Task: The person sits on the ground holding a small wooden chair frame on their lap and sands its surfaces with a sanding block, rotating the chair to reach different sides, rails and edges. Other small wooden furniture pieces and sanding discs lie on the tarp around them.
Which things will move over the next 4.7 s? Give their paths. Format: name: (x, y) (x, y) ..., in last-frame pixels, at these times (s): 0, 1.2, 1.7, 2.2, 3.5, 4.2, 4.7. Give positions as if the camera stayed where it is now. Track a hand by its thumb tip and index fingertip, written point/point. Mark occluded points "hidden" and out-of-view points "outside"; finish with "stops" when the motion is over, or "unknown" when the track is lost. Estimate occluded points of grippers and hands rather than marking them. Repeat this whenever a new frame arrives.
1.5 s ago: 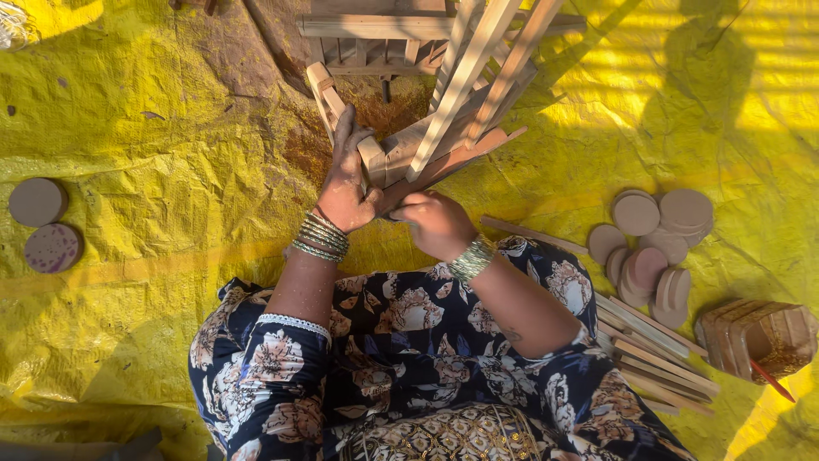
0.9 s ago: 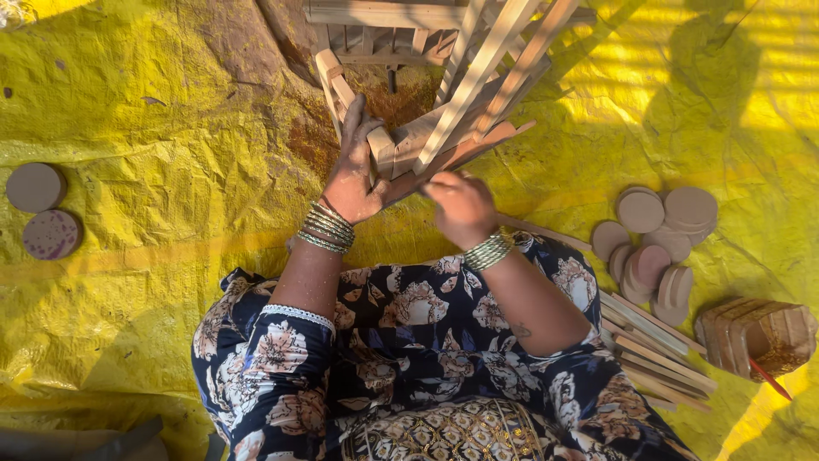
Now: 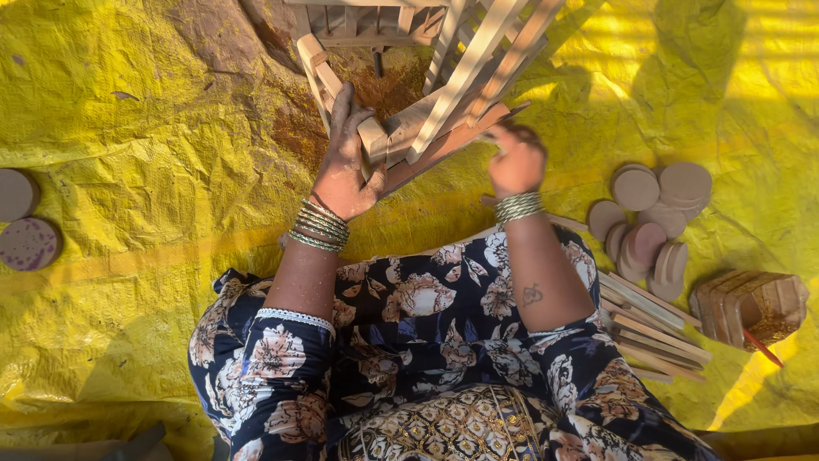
folded gray sandpaper: hidden hidden hidden hidden hidden (494, 126) (480, 144)
right hand: (505, 155)/(496, 131) (461, 152)/(447, 139) (458, 140)/(447, 133) (436, 161)/(425, 154) (496, 120)/(485, 114) (494, 121)/(487, 108) (474, 139)/(481, 122)

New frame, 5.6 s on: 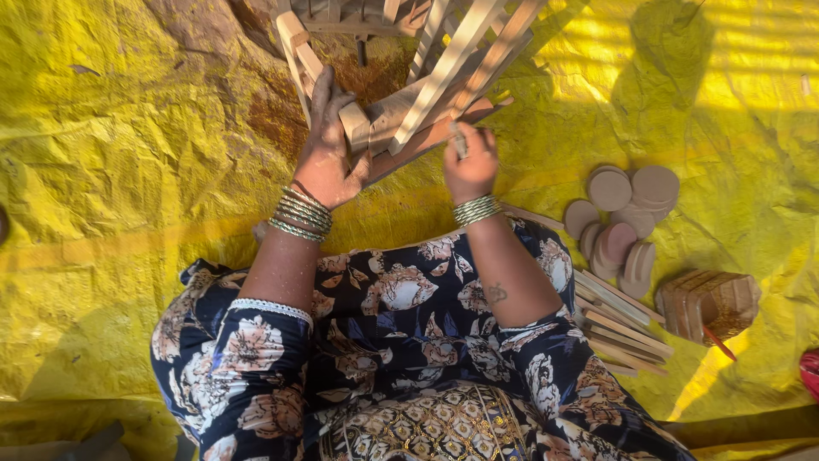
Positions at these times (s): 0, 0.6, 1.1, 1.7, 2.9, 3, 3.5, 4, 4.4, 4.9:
folded gray sandpaper: (458, 141) (400, 183) (464, 139) hidden hidden (493, 125) (498, 124) (503, 124) (478, 135) (494, 132)
left hand: (365, 154)/(352, 93) (361, 155)/(346, 90) (363, 152)/(352, 93) (361, 151)/(344, 89) (364, 151)/(351, 94) (364, 151)/(353, 94) (362, 149)/(343, 89) (377, 165)/(290, 84) (377, 155)/(298, 78) (336, 124)/(267, 71)
right hand: (455, 140)/(462, 123) (395, 178)/(394, 170) (460, 134)/(466, 119) (413, 167)/(404, 164) (470, 141)/(460, 134) (493, 132)/(489, 120) (409, 167)/(403, 167) (483, 119)/(485, 112) (471, 119)/(477, 110) (482, 124)/(491, 116)

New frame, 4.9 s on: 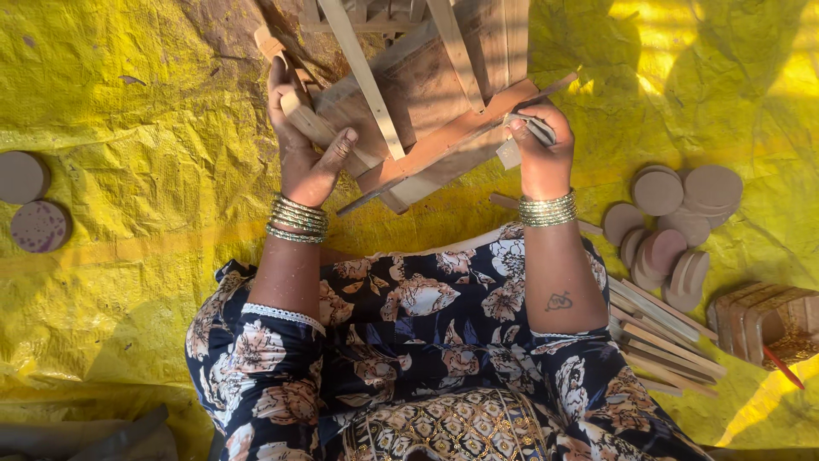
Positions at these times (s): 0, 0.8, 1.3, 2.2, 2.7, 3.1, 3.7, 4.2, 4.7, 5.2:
small wooden chair frame with two long rails: (416, 109) (345, 125) (328, 113) (337, 92) (310, 92) (301, 90) (306, 94) (311, 97) (301, 90) (307, 96)
folded gray sandpaper: (525, 133) (497, 119) hidden hidden hidden hidden (420, 140) (446, 148) (439, 133) (395, 161)
left hand: (357, 131)/(289, 81) (223, 128)/(225, 124) (227, 123)/(228, 128) (288, 127)/(263, 126) (265, 127)/(246, 116) (264, 126)/(235, 119) (286, 141)/(207, 79) (295, 141)/(215, 76) (283, 141)/(205, 71) (290, 146)/(210, 67)
right hand: (512, 125)/(521, 116) (484, 123)/(493, 95) (413, 131)/(418, 81) (404, 175)/(401, 132) (429, 187)/(432, 141) (397, 186)/(382, 149) (424, 159)/(430, 115) (444, 152)/(439, 123) (448, 138)/(431, 125) (403, 185)/(388, 149)

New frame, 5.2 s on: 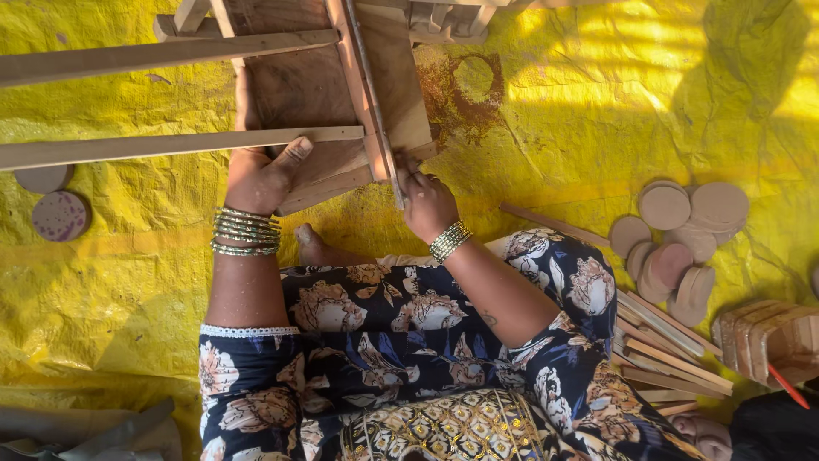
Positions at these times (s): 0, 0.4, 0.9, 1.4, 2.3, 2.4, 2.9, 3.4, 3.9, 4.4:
small wooden chair frame with two long rails: (330, 100) (333, 103) (334, 104) (338, 102) (334, 104) (334, 104) (338, 102) (340, 101) (345, 101) (347, 101)
folded gray sandpaper: (408, 166) (414, 163) (422, 158) (440, 162) (398, 188) (399, 188) (429, 148) (411, 172) (419, 164) (418, 172)
left hand: (310, 147)/(240, 68) (319, 147)/(237, 76) (317, 146)/(240, 78) (317, 147)/(243, 78) (313, 146)/(240, 81) (313, 147)/(240, 81) (322, 138)/(251, 77) (327, 129)/(269, 72) (350, 135)/(288, 76) (350, 137)/(284, 79)
right hand: (415, 190)/(402, 154) (421, 193)/(413, 155) (429, 191)/(429, 144) (439, 183)/(448, 136) (402, 190)/(397, 156) (400, 189)/(394, 157) (442, 162)/(432, 139) (420, 207)/(412, 196) (428, 197)/(423, 198) (417, 205)/(404, 196)

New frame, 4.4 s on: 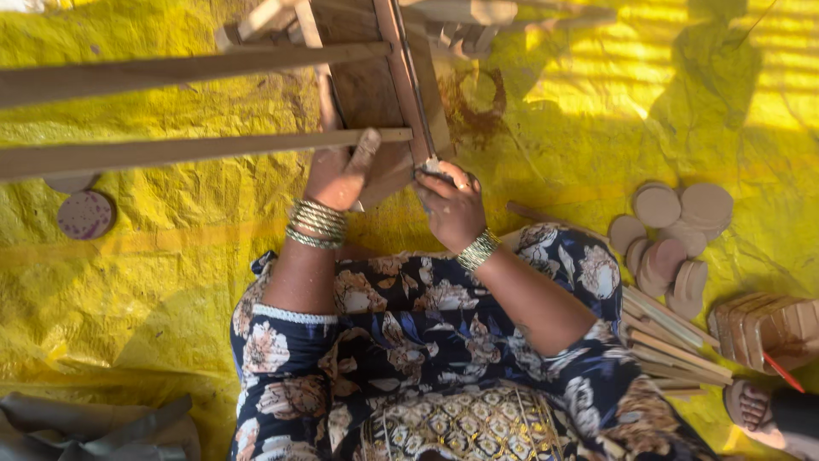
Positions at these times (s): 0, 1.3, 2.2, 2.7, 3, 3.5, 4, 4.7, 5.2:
small wooden chair frame with two long rails: (376, 100) (452, 113) (469, 121) (455, 117) (446, 121) (432, 118) (457, 121) (429, 120) (425, 131)
folded gray sandpaper: (431, 172) (485, 117) (453, 165) (460, 130) (461, 125) (452, 125) (421, 148) (446, 159) (469, 123)
left hand: (379, 132)/(319, 80) (427, 163)/(421, 102) (440, 180)/(447, 137) (432, 178)/(419, 102) (427, 176)/(412, 105) (419, 174)/(395, 96) (429, 186)/(432, 149) (398, 163)/(383, 110) (396, 141)/(381, 122)
right hand: (431, 203)/(419, 195) (489, 133)/(476, 110) (456, 159)/(451, 148) (462, 154)/(456, 125) (463, 147)/(465, 109) (461, 148)/(451, 114) (430, 166)/(414, 145) (468, 178)/(447, 153) (464, 135)/(480, 99)

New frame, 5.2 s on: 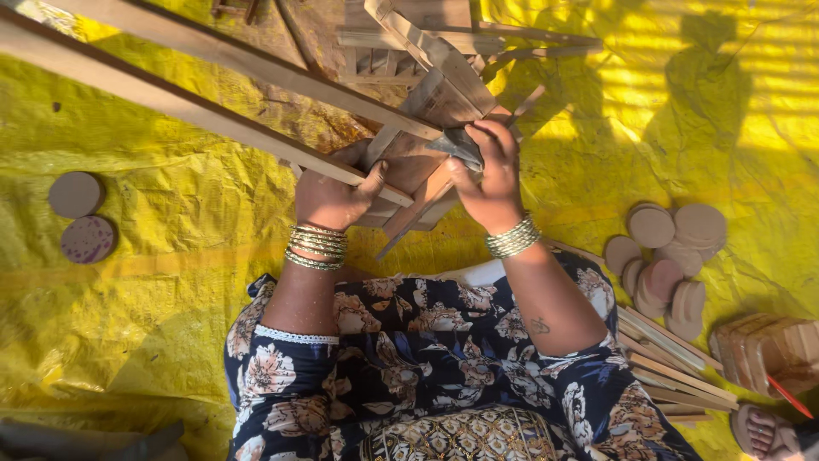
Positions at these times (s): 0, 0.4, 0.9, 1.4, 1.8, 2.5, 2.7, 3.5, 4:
small wooden chair frame with two long rails: (416, 156) (415, 157) (424, 158) (421, 152) (414, 156) (412, 151) (405, 152) (407, 147) (398, 135)
folded gray sandpaper: (458, 149) (461, 136) (462, 137) (458, 132) (429, 128) (475, 114) (461, 142) (467, 147) (394, 218)
left hand: (388, 166)/(374, 148) (386, 167)/(373, 146) (390, 168)/(377, 147) (386, 163)/(372, 145) (382, 165)/(369, 146) (374, 161)/(360, 146) (362, 162)/(348, 148) (363, 159)/(348, 150) (351, 149)/(332, 143)
right hand: (454, 160)/(469, 126) (464, 129)/(471, 124) (466, 135)/(465, 124) (472, 130)/(467, 121) (447, 132)/(443, 113) (476, 152)/(459, 128) (474, 178)/(456, 167) (475, 176)/(468, 168) (423, 224)/(395, 209)

